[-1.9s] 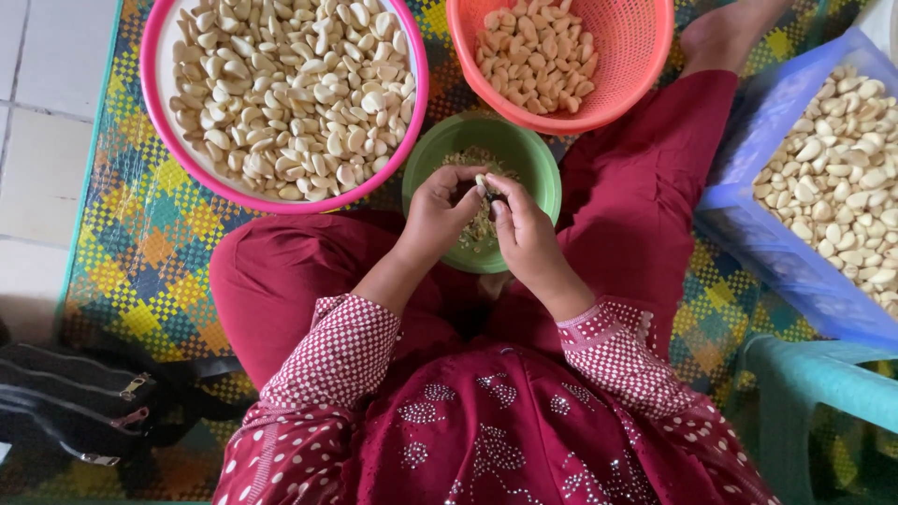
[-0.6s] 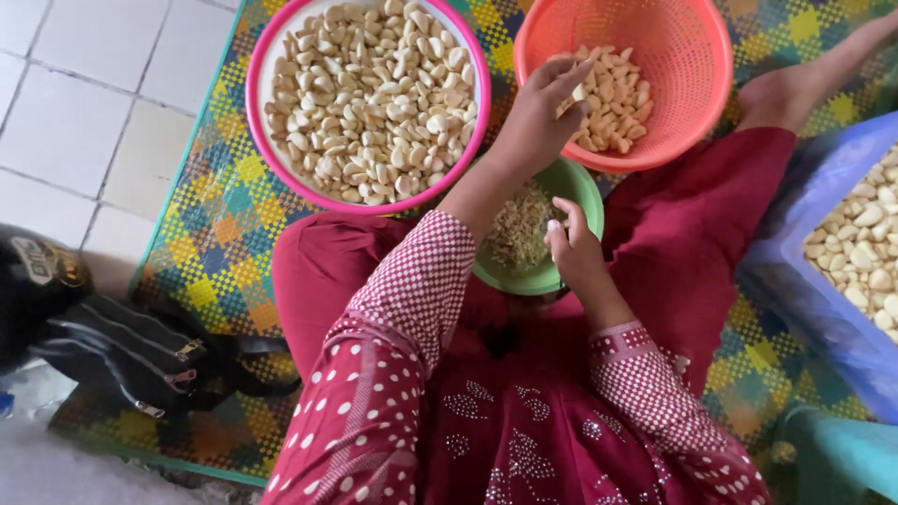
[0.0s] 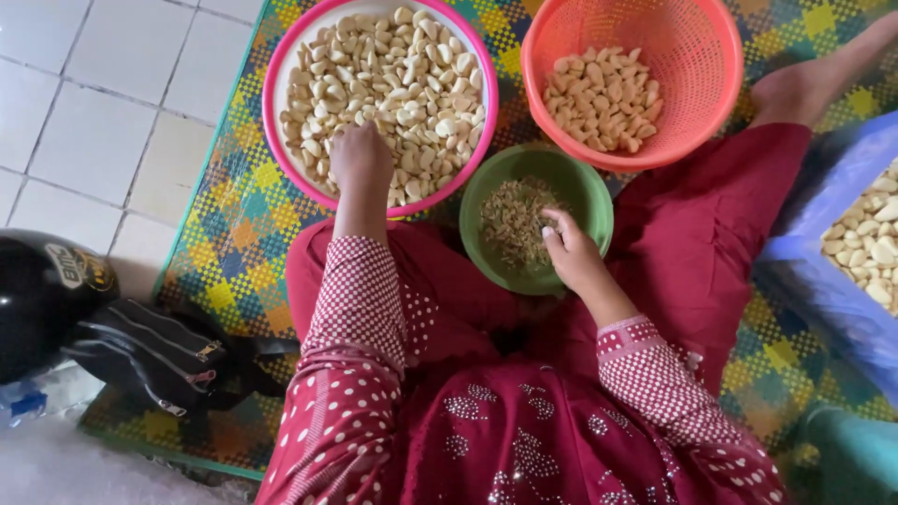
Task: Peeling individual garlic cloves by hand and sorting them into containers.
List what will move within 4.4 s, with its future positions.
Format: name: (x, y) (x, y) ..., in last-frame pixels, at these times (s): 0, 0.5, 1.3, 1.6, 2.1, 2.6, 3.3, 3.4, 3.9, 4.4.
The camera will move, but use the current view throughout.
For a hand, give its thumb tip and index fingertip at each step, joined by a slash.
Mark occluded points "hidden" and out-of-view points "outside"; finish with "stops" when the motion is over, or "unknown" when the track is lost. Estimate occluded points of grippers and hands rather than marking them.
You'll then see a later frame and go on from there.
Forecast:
pale garlic clove: (361, 119) (495, 176) (541, 204) (545, 210) (543, 209) (543, 212) (538, 214) stops
left hand: (382, 147)/(374, 144) (493, 182)/(497, 164) (533, 208)/(541, 189) (540, 214)/(548, 195) (536, 211)/(541, 198) (537, 216)/(542, 205) (539, 221)/(542, 206) (537, 220)/(542, 208) (532, 212)/(543, 207) (532, 212)/(544, 209)
right hand: (544, 233)/(539, 212) (558, 224)/(547, 206) (561, 231)/(551, 204) (570, 227)/(555, 209) (564, 228)/(555, 202) (563, 229)/(552, 207) (566, 225)/(552, 212) (566, 224)/(553, 212) (566, 225)/(561, 212) (559, 228)/(546, 205)

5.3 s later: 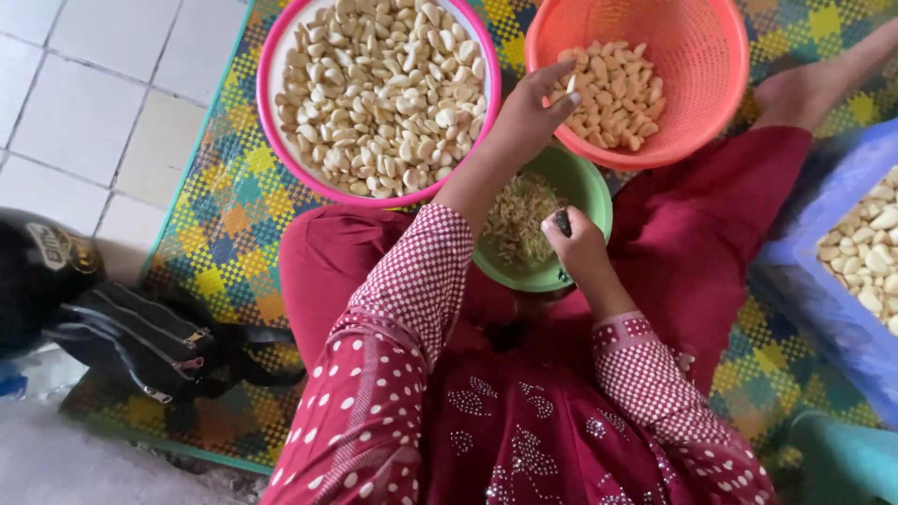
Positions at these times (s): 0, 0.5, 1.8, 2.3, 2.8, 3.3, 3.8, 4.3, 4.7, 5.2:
small dark knife: (563, 223) (551, 221) (557, 218) (544, 225) (548, 227) (550, 234) (548, 226) (563, 251) (558, 229) (570, 237)
pale garlic clove: hidden hidden (516, 201) (534, 209) (536, 216) (537, 215) (535, 216) (532, 209) (532, 204) (478, 104)
left hand: (580, 96)/(574, 61) (345, 132)/(341, 120) (516, 209)/(521, 186) (528, 214)/(533, 202) (533, 219)/(536, 209) (535, 218)/(538, 204) (535, 220)/(533, 208) (524, 210)/(534, 205) (526, 206)/(532, 200) (493, 106)/(496, 71)
right hand: (546, 223)/(549, 230) (534, 229)/(533, 208) (562, 218)/(550, 205) (547, 232)/(544, 201) (547, 229)/(543, 206) (560, 227)/(550, 214) (549, 236)/(541, 214) (564, 222)/(551, 209) (560, 223)/(555, 207) (574, 219)/(569, 203)

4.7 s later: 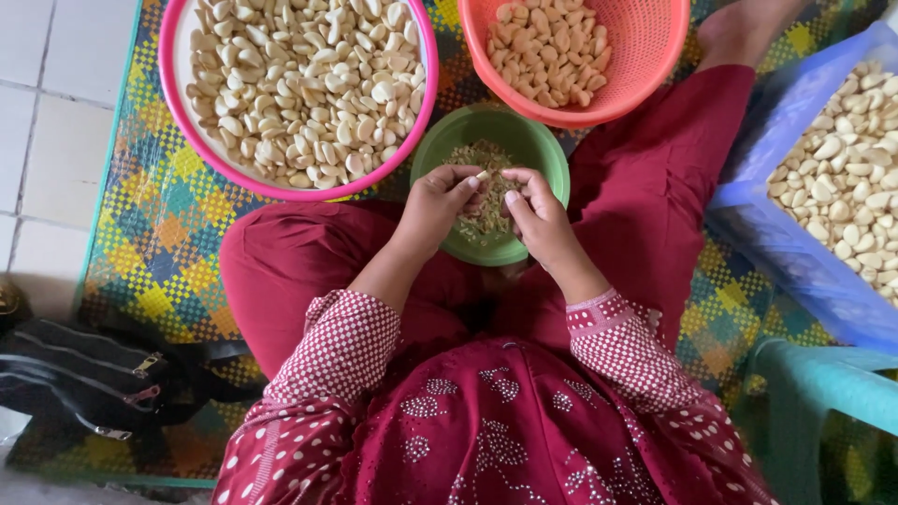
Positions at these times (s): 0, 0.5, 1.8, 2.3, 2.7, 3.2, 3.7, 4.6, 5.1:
small dark knife: (511, 199) (524, 206) (529, 215) (516, 213) (515, 212) (523, 233) (525, 220) (513, 224) (509, 221)
pale garlic clove: (481, 177) (408, 75) hidden hidden hidden hidden hidden hidden hidden
pale garlic clove: hidden hidden (446, 153) (497, 193) (502, 197) (501, 195) (489, 190) hidden hidden
left hand: (475, 180)/(481, 172) (423, 76)/(421, 36) (440, 159)/(446, 141) (495, 200)/(499, 178) (503, 207)/(507, 178) (500, 204)/(506, 180) (484, 199)/(496, 175) (295, 71)/(257, 32) (309, 64)/(289, 41)
right hand: (512, 193)/(505, 177) (525, 187)/(519, 171) (531, 198)/(522, 179) (515, 218)/(506, 195) (512, 220)/(506, 197) (521, 211)/(511, 197) (532, 202)/(526, 192) (512, 209)/(504, 191) (505, 208)/(498, 192)

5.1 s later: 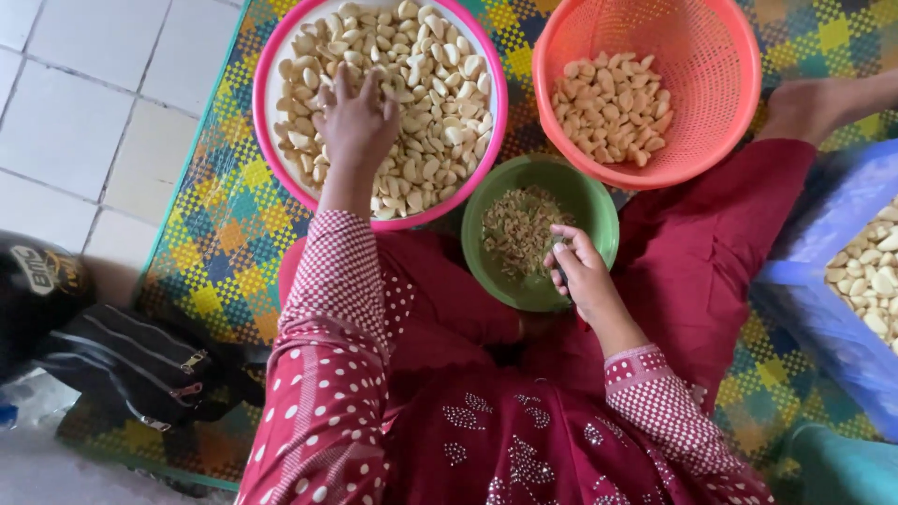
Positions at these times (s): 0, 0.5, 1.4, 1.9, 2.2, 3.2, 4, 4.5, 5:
small dark knife: (560, 261) (564, 264) (561, 263) (559, 260) (560, 261) (565, 266) (598, 224) (589, 248) (576, 250)
pale garlic clove: hidden hidden (407, 94) (423, 109) (424, 110) hidden hidden hidden hidden
pale garlic clove: hidden hidden hidden hidden hidden (528, 177) (574, 199) hidden hidden
left hand: (393, 90)/(375, 66) (457, 119)/(443, 84) (434, 127)/(433, 122) (424, 108)/(425, 99) (425, 114)/(430, 96) (518, 172)/(540, 161) (569, 199)/(574, 191) (479, 141)/(481, 133) (479, 130)/(496, 124)
right hand: (557, 248)/(551, 231) (563, 248)/(557, 232) (562, 245)/(551, 235) (560, 245)/(550, 234) (560, 244)/(548, 232) (568, 242)/(557, 231) (607, 224)/(604, 199) (596, 231)/(591, 212) (580, 238)/(573, 218)

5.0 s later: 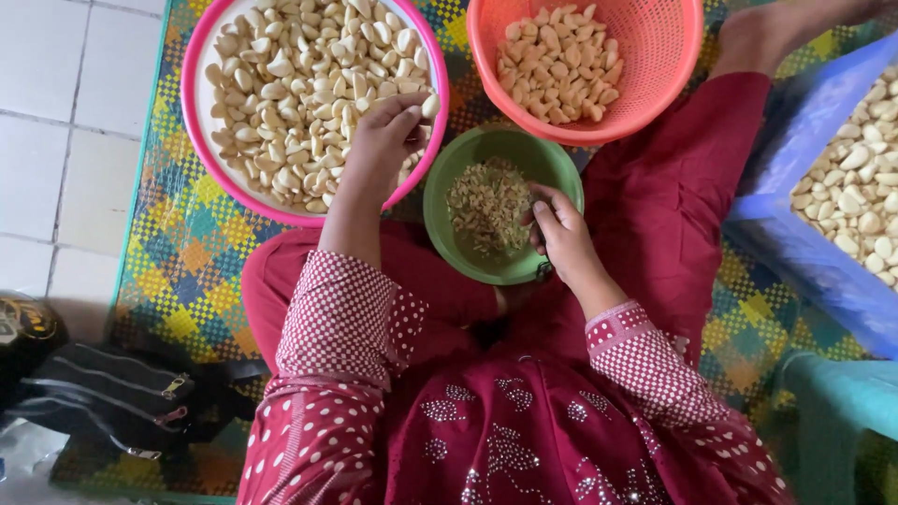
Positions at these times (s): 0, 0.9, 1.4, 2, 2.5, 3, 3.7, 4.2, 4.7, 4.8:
small dark knife: (536, 217) (528, 220) (531, 219) (534, 201) stops
pale garlic clove: hidden hidden (441, 103) (523, 178) (525, 181) (523, 183) (523, 186) stops
left hand: (414, 109)/(432, 100) (370, 95)/(379, 78) (440, 110)/(440, 94) (517, 189)/(516, 166) (525, 194)/(522, 171) (524, 194)/(522, 173) (522, 191)/(519, 178) (521, 192)/(524, 173) (515, 185)/(526, 173) (514, 186)/(526, 173)

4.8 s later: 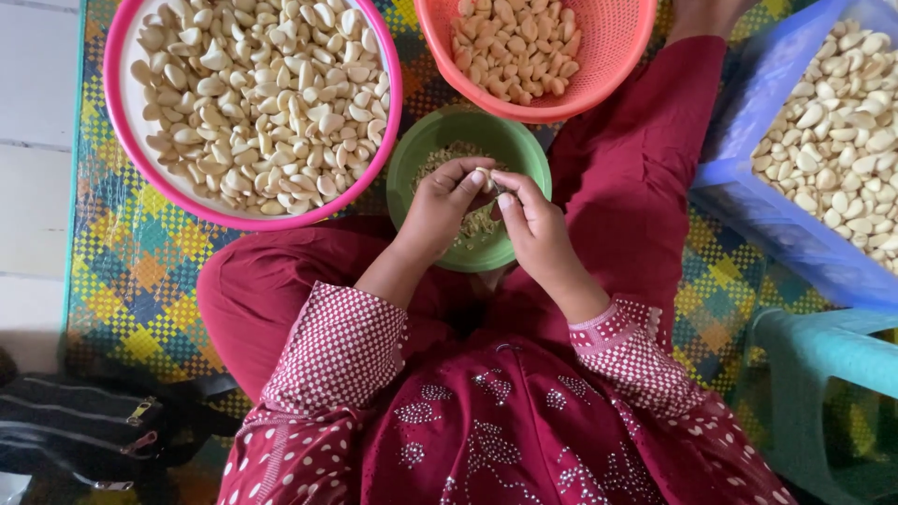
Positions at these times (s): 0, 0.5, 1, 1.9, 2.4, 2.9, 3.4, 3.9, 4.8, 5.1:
small dark knife: (500, 189) (522, 190) (494, 187) (499, 190) (512, 196) (500, 195) (494, 191) stops
pale garlic clove: (484, 177) (464, 162) (479, 166) (487, 182) (490, 79) hidden hidden hidden hidden hidden
pale garlic clove: hidden hidden hidden hidden hidden hidden (375, 104) (441, 147) hidden hidden
left hand: (478, 172)/(489, 158) (460, 161)/(466, 142) (466, 170)/(476, 150) (479, 177)/(494, 167) (496, 101)/(488, 41) (358, 128)/(368, 115) (363, 109)/(362, 80) (432, 151)/(436, 123) (327, 131)/(331, 122) (392, 138)/(401, 114)
right hand: (505, 195)/(494, 175) (521, 192)/(523, 177) (503, 198)/(499, 166) (500, 196)/(495, 178) (515, 181)/(501, 171) (494, 195)/(493, 169) (492, 197)/(484, 194) (495, 196)/(489, 180) (489, 199)/(484, 182) (492, 197)/(485, 187)

